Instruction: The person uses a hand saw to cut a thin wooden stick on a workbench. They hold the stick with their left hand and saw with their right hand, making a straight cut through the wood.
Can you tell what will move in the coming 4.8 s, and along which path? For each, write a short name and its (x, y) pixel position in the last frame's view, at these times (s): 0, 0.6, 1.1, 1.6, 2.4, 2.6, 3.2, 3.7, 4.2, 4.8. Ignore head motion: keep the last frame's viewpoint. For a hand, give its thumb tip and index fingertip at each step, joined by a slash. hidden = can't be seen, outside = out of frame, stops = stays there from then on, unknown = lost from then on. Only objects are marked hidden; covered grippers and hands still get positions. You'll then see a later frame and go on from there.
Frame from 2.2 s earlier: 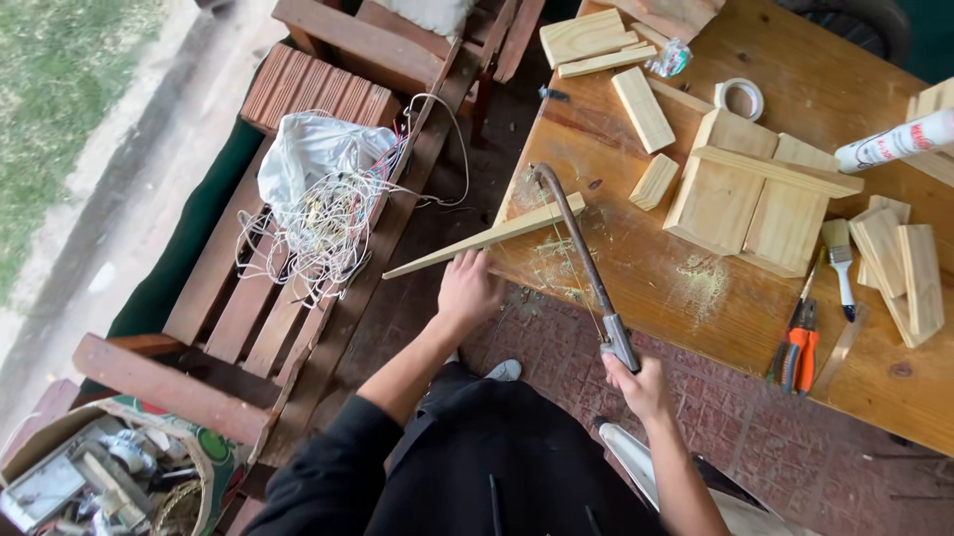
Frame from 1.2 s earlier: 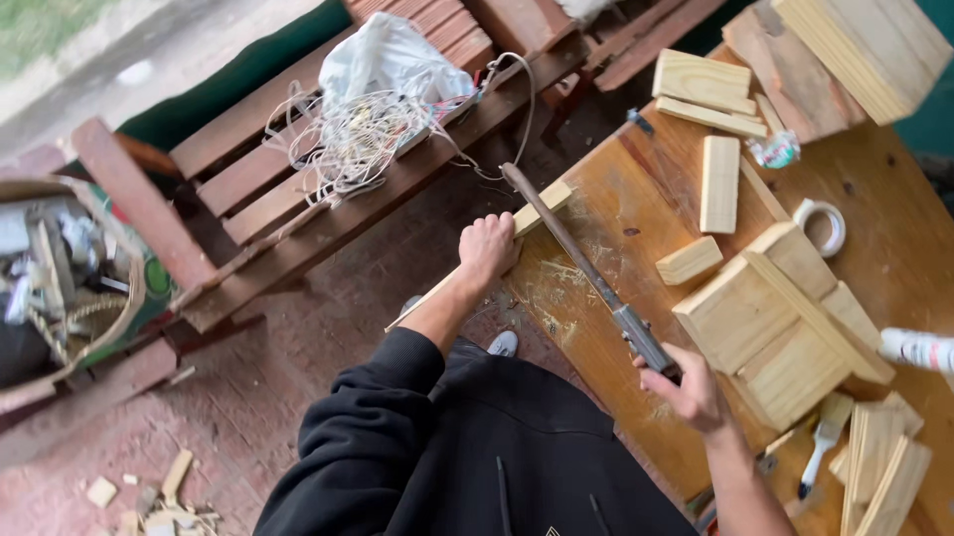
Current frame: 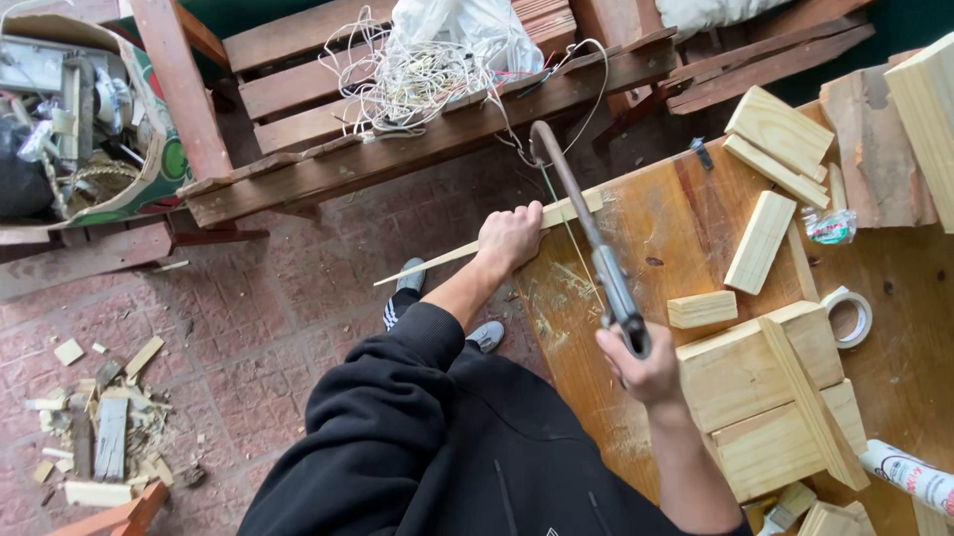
metal hacksaw: (592, 237) (576, 203) (569, 193) (578, 220) (615, 281) (613, 278) (569, 183) (594, 232) (581, 221) (579, 193)
left hand: (536, 228)/(531, 217) (548, 234)/(538, 217) (542, 229)/(537, 219) (550, 234)/(537, 217) (556, 224)/(539, 218) (555, 226)/(538, 218) (549, 231)/(538, 217) (552, 234)/(541, 217) stops
right hand: (599, 330)/(611, 369) (573, 290)/(581, 318) (569, 279)/(575, 306) (575, 308)/(586, 337) (618, 388)/(640, 416) (617, 384)/(639, 410) (560, 239)/(570, 265) (593, 325)/(602, 359) (601, 302)/(596, 346) (595, 258)/(590, 298)

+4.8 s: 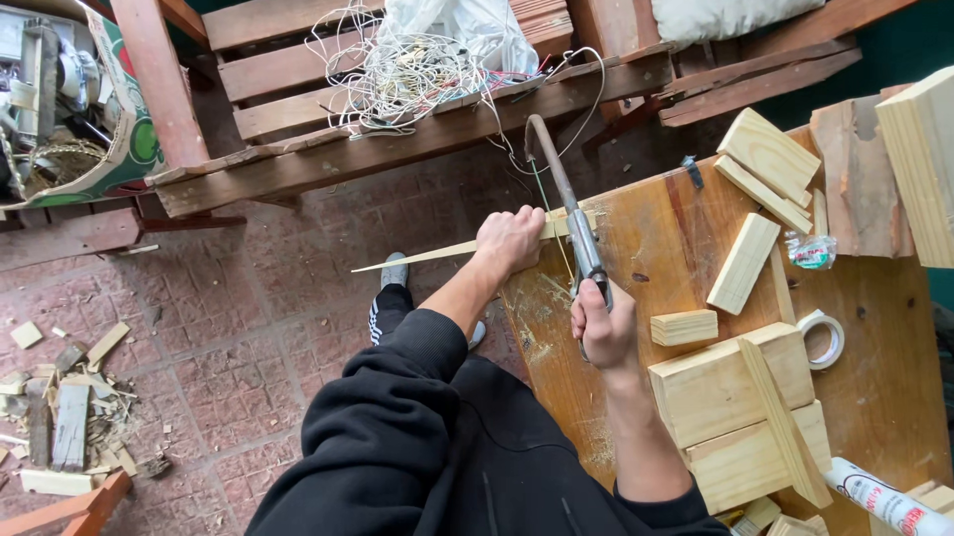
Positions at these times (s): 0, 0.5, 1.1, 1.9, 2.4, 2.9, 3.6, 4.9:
metal hacksaw: (572, 210) (570, 202) (599, 282) (566, 209) (597, 288) (570, 201) (589, 289) (578, 274)
left hand: (543, 246)/(533, 224) (541, 244)/(531, 225) (524, 232)/(528, 225) (538, 237)/(528, 221) (537, 238)/(529, 220) (538, 243)/(529, 224) (539, 235)/(532, 224) (533, 234)/(531, 227)
right hand: (585, 279)/(577, 318) (580, 276)/(572, 319) (614, 398)/(603, 407) (570, 293)/(567, 337) (620, 395)/(613, 449) (579, 260)/(569, 301) (588, 418)/(600, 417) (565, 377)/(573, 409)

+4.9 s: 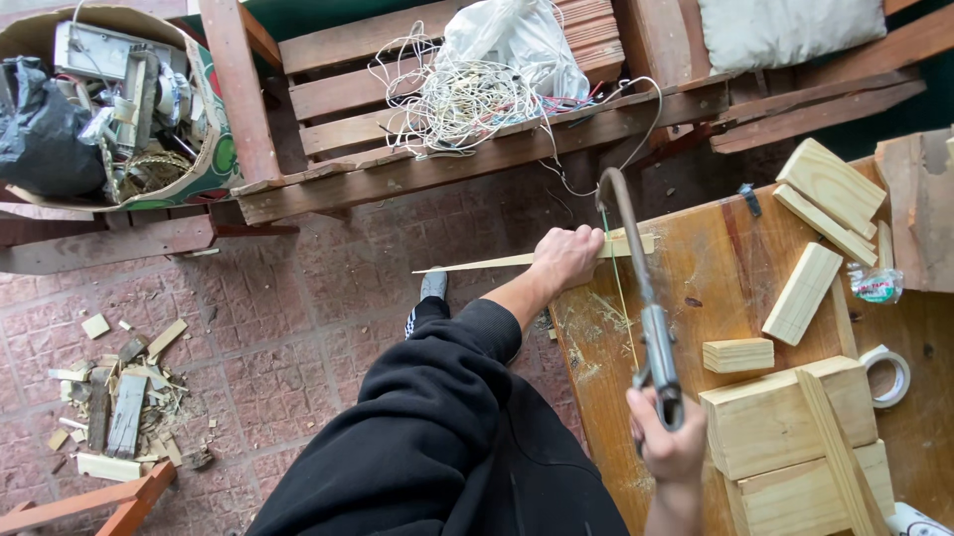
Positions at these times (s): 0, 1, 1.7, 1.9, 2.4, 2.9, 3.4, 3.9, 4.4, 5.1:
metal hacksaw: (647, 293) (644, 249) (639, 255) (639, 255) (637, 253) (636, 248) (620, 263) (610, 239) (609, 251) (615, 270)
thin tapered wooden stick: (534, 258) (531, 258) (525, 255) (525, 254) (524, 251) (522, 253) (510, 242) (517, 249) stops
left hand: (591, 254)/(589, 247) (596, 262)/(589, 243) (592, 263)/(588, 247) (591, 262)/(588, 246) (589, 265)/(589, 245) (582, 254)/(582, 242) stops
right hand: (631, 394)/(639, 426) (620, 340)/(622, 374) (607, 347)/(604, 373) (605, 345)/(601, 373) (608, 346)/(604, 373) (614, 342)/(613, 369) (582, 351)/(576, 376) (584, 322)/(586, 351) (581, 338)/(581, 369) (581, 367)/(580, 397)

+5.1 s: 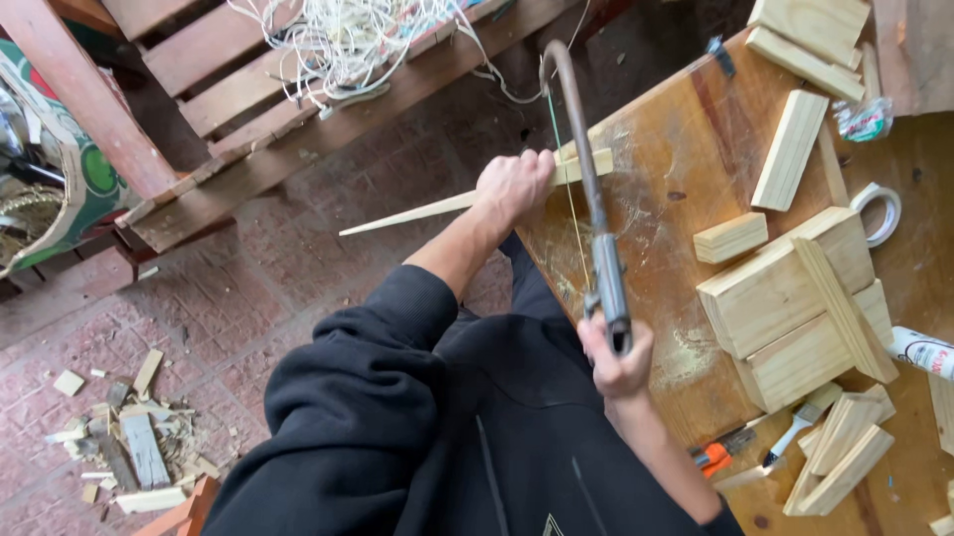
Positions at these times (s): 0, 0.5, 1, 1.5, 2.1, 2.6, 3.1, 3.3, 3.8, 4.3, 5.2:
metal hacksaw: (593, 198) (584, 172) (579, 144) (585, 170) (581, 143) (627, 280) (584, 163) (587, 168) (590, 179) (589, 195) (584, 187)
left hand: (545, 184)/(541, 170) (539, 186)/(538, 171) (539, 189)/(540, 173) (542, 190)/(541, 171) (535, 183)/(538, 172) (533, 187)/(536, 173) (540, 187)/(539, 169) (544, 190)/(541, 172) (537, 191)/(536, 177) (539, 206)/(533, 185) (531, 198)/(532, 170)
right hand: (580, 318)/(587, 350) (580, 285)/(587, 318) (571, 250)/(577, 283) (586, 281)/(590, 325) (576, 249)/(583, 281) (631, 417)/(667, 458) (584, 275)/(595, 306) (584, 277)/(590, 309) (579, 303)/(587, 322) (578, 322)/(575, 331) (551, 332)/(547, 337)

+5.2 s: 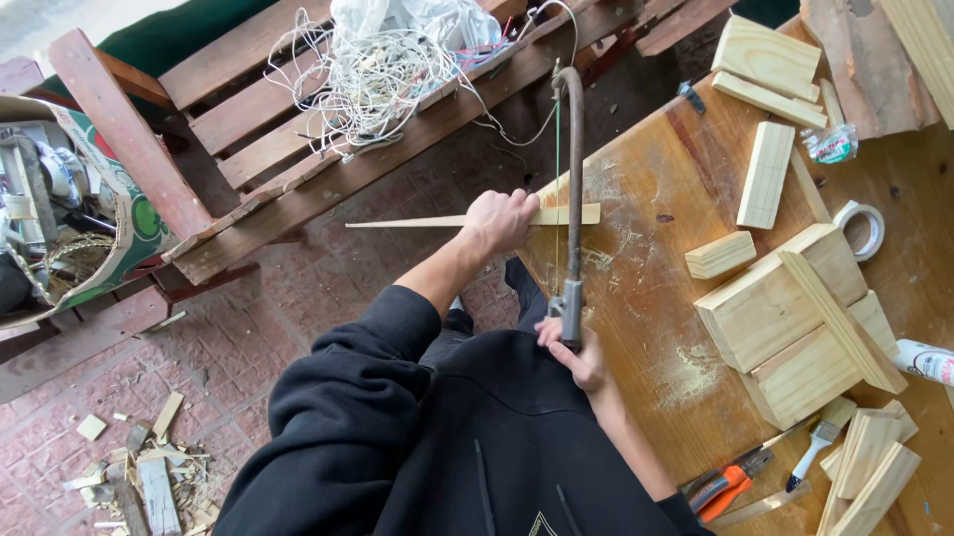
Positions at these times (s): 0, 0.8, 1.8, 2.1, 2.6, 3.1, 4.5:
metal hacksaw: (575, 208) (574, 289) (595, 264) (601, 210) (595, 172) (602, 181) (595, 162)
thin tapered wooden stick: (474, 220) (475, 219) (494, 208) (492, 208) (492, 206) (493, 209) (496, 213)
left hand: (531, 225)/(531, 200) (532, 222)/(533, 205) (568, 203)/(545, 196) (561, 209)/(547, 194) (563, 210)/(550, 188) (560, 208)/(549, 190) (554, 205)/(550, 192)
right hand: (553, 341)/(550, 348) (562, 400)/(564, 439) (590, 373)/(595, 415) (592, 310)/(588, 356) (583, 272)/(580, 313) (592, 283)/(587, 325) (590, 262)/(593, 303)

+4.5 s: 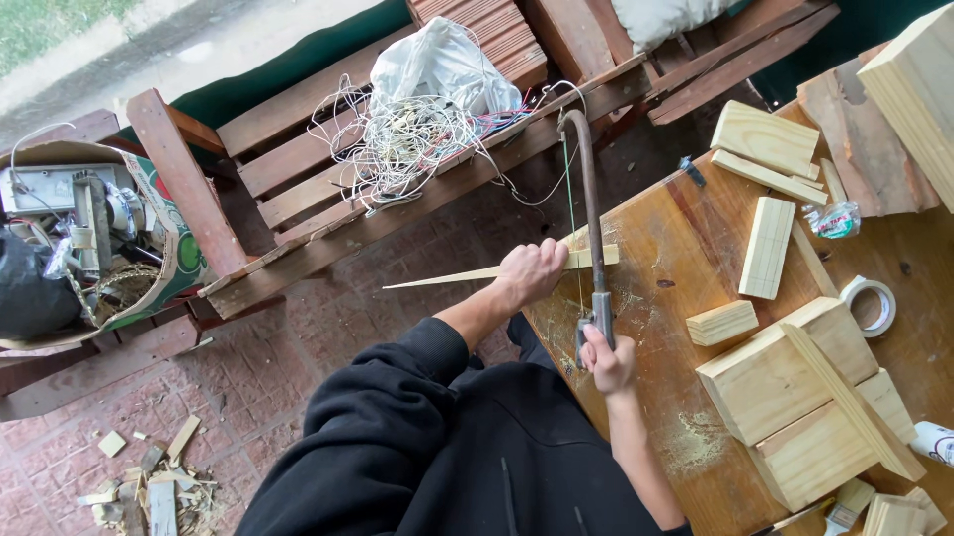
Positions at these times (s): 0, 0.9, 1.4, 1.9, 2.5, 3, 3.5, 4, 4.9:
metal hacksaw: (595, 231) (610, 351) (603, 219) (606, 259) (604, 326) (609, 225) (606, 226) (607, 229) (599, 343)
right hand: (587, 324)/(589, 365) (603, 464)/(608, 516) (589, 307)/(585, 347) (585, 358)/(582, 397) (586, 436)/(588, 476) (586, 321)/(581, 359) (581, 324)/(575, 360) (581, 326)/(575, 362) (579, 455)/(582, 497)

